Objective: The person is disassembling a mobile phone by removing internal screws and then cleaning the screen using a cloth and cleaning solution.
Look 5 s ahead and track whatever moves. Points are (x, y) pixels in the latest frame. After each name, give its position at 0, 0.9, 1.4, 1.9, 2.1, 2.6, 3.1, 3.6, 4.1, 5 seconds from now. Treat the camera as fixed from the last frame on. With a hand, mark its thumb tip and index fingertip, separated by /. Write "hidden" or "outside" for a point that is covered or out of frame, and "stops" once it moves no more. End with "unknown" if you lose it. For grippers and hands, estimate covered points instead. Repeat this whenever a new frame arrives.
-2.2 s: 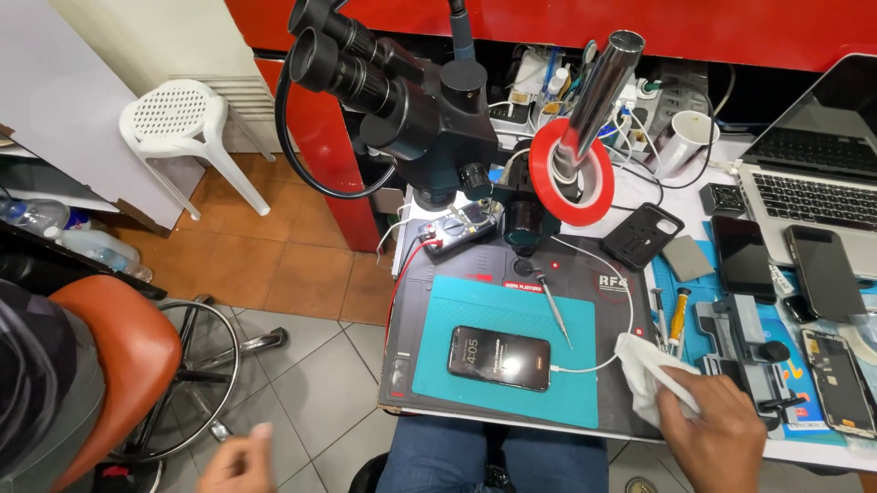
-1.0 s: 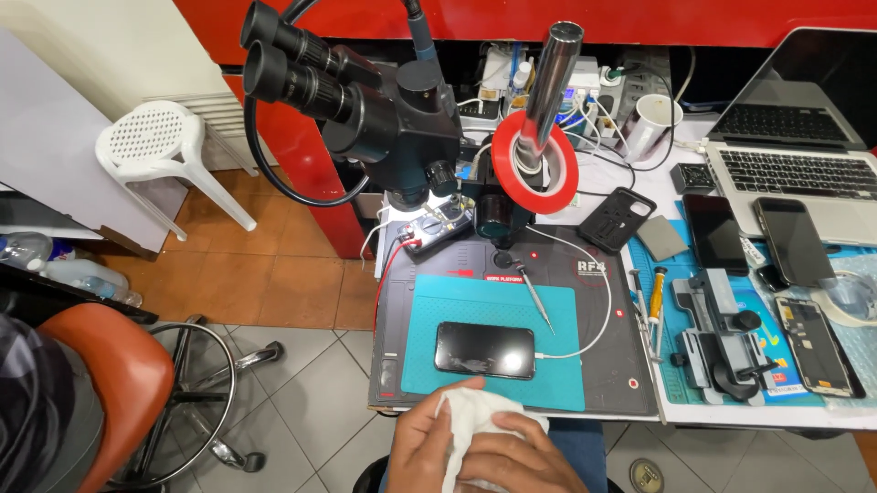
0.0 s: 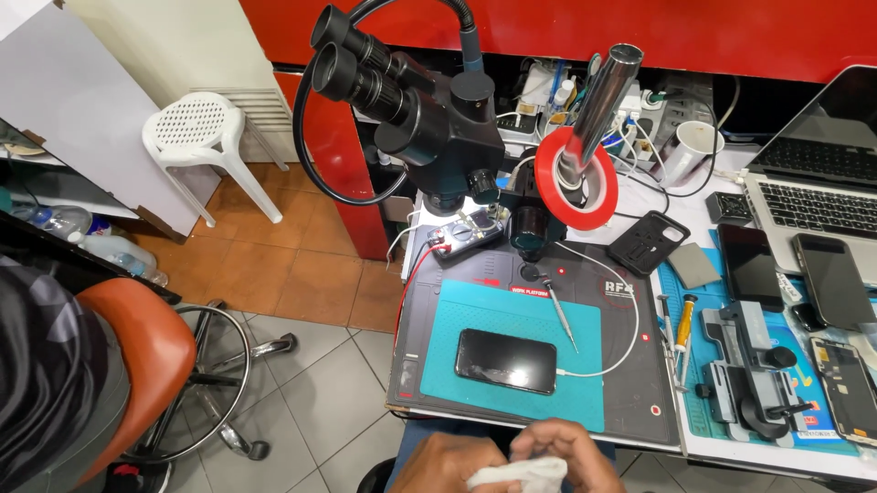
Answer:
white cleaning cloth: (523, 475) (526, 463) (530, 460) (533, 464) (531, 472) (599, 446) (583, 446) (632, 437) (687, 465) (692, 438)
left hand: (520, 480)/(495, 481) (510, 463)/(536, 434) (527, 464)/(521, 407) (522, 469)/(523, 464) (519, 465)/(508, 474) (416, 451)/(412, 451) (304, 424)/(309, 428) (385, 423)/(366, 397) (388, 387)/(399, 354) (391, 414)/(389, 378)
right hand: (528, 481)/(531, 435) (527, 473)/(524, 465) (539, 455)/(538, 446) (531, 461)/(522, 442) (530, 461)/(510, 446) (590, 422)/(574, 409) (591, 419)/(584, 416) (649, 412)/(639, 411) (708, 436)/(702, 433) (693, 417)/(693, 418)

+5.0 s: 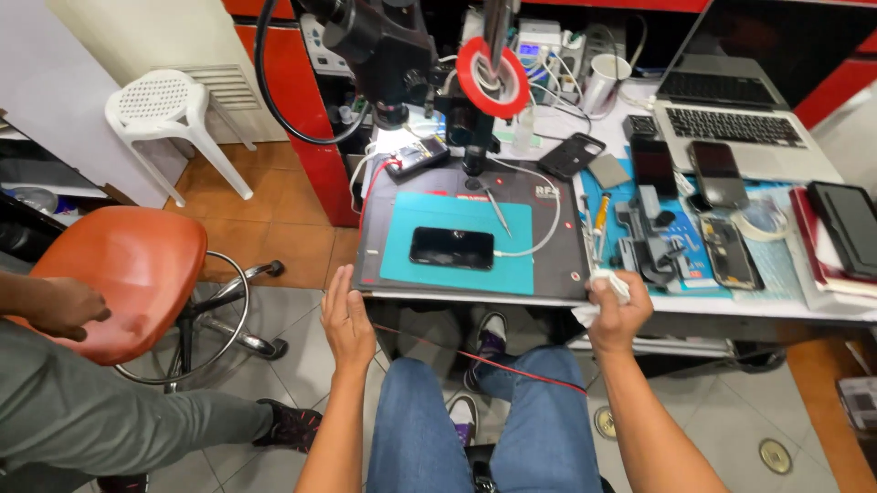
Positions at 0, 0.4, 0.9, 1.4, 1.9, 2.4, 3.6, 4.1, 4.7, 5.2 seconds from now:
white cleaning cloth: (600, 294) (708, 391) outside outside outside outside outside outside outside outside
red test lead cable: (473, 356) (473, 356) (467, 396) (448, 420) (411, 417) (420, 416) (439, 399) (444, 397) (437, 389) (381, 367)
left hand: (352, 292)/(350, 266) (398, 357)/(366, 357) (434, 366)/(450, 359) (402, 366)/(418, 362) (392, 378)/(410, 373) (404, 378)/(423, 371) (435, 380)/(447, 377) (445, 388)/(459, 385) (439, 383)/(455, 378) (387, 367)/(372, 364)
right hand: (599, 277)/(601, 280) (720, 369)/(715, 376) outside outside outside outside outside outside outside (662, 491)/(659, 485)

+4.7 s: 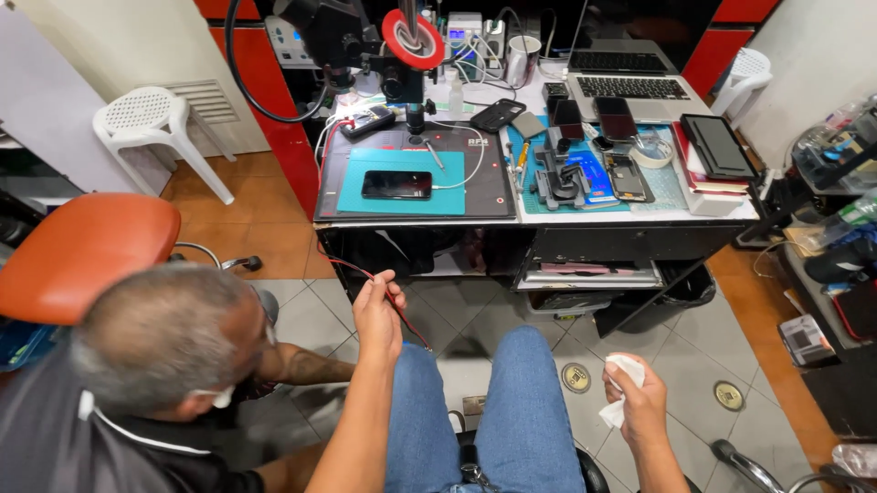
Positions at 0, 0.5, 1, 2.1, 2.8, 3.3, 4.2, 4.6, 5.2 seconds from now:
white cleaning cloth: (621, 386) (590, 381) (469, 217) (459, 215) (462, 216) (437, 214) (390, 202) (365, 183) (394, 173)
red test lead cable: (377, 282) (341, 300) (325, 142) stops
left hand: (378, 276)/(392, 274) (347, 302)/(336, 305) (399, 307)/(393, 304) (396, 255)/(378, 243) (369, 262)/(348, 251) (378, 206)/(370, 184) (365, 182)/(361, 197) (343, 162)/(344, 176) (348, 173)/(342, 187)
right hand: (609, 364)/(611, 359) (573, 360)/(574, 359) (460, 236)/(463, 205) (467, 221)/(459, 205) (470, 223)/(461, 206) (428, 199)/(425, 194) (398, 200)/(391, 213) (370, 171)/(376, 183) (393, 152)/(384, 153)

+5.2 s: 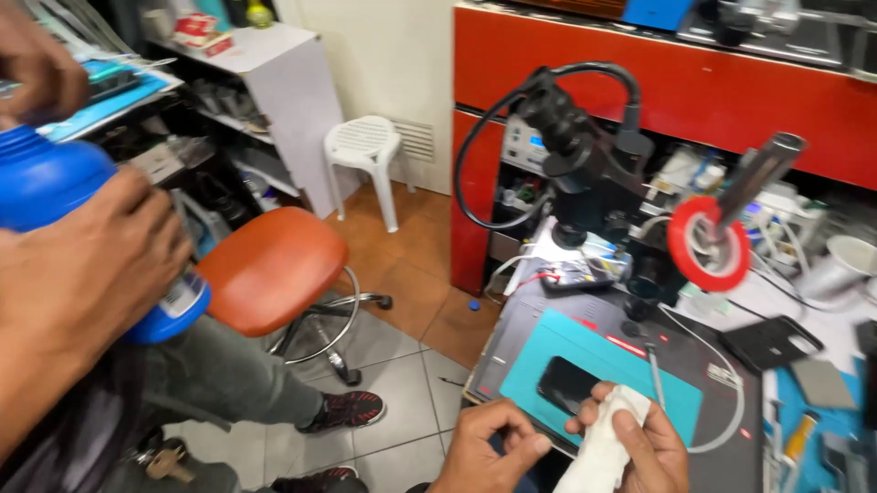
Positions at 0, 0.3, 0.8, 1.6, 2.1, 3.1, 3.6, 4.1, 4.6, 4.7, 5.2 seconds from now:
white cleaning cloth: (607, 441) (701, 469) (728, 463) (686, 450) (640, 478) (631, 487) (658, 463) (658, 467) (741, 434) (732, 433) (721, 424)
left hand: (548, 437)/(530, 446) (527, 419)/(511, 415) (568, 416)/(579, 351) (571, 413)/(579, 357) (644, 459)/(636, 392) (624, 455)/(620, 468) (635, 434)/(637, 415) (633, 434)/(661, 405) (544, 356)/(530, 319) (542, 352)/(527, 319) (532, 349)/(534, 327)
right hand: (620, 414)/(601, 394) (703, 440)/(712, 420) (746, 428)/(729, 411) (707, 436)/(684, 422) (654, 469)/(623, 452) (621, 483)/(603, 489) (648, 476)/(636, 474) (643, 476)/(629, 462) (729, 422)/(733, 413) (719, 423)/(720, 412) (712, 417)/(708, 405)

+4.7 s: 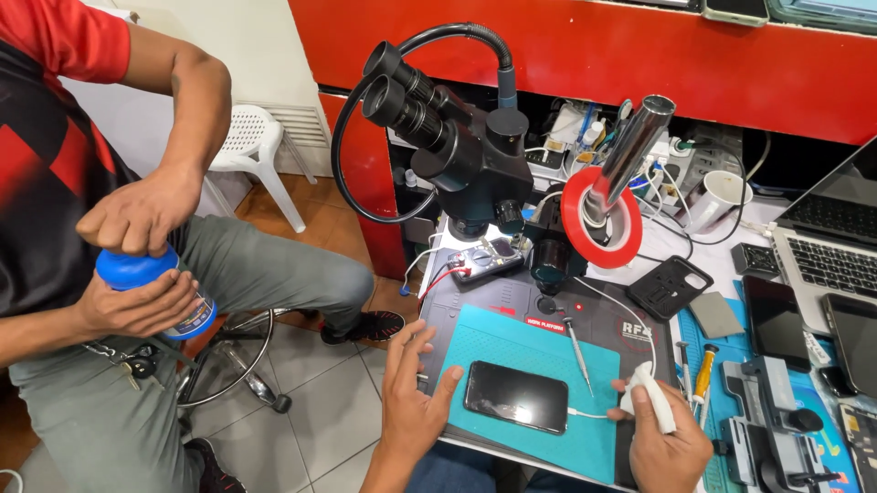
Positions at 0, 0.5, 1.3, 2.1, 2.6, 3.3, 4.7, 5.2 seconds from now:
white cleaning cloth: (647, 394) (637, 387) (632, 385) (630, 383) (632, 395) (623, 394) stops
left hand: (456, 368)/(436, 331) (444, 370)/(444, 339) (437, 380)/(450, 357) (468, 379)/(455, 354) (497, 421)/(490, 350) stops
right hand: (635, 388)/(634, 374) (628, 383)/(623, 369) (624, 383)/(618, 375) (620, 383)/(617, 371) (621, 395)/(617, 381) (613, 399)/(610, 378) stops

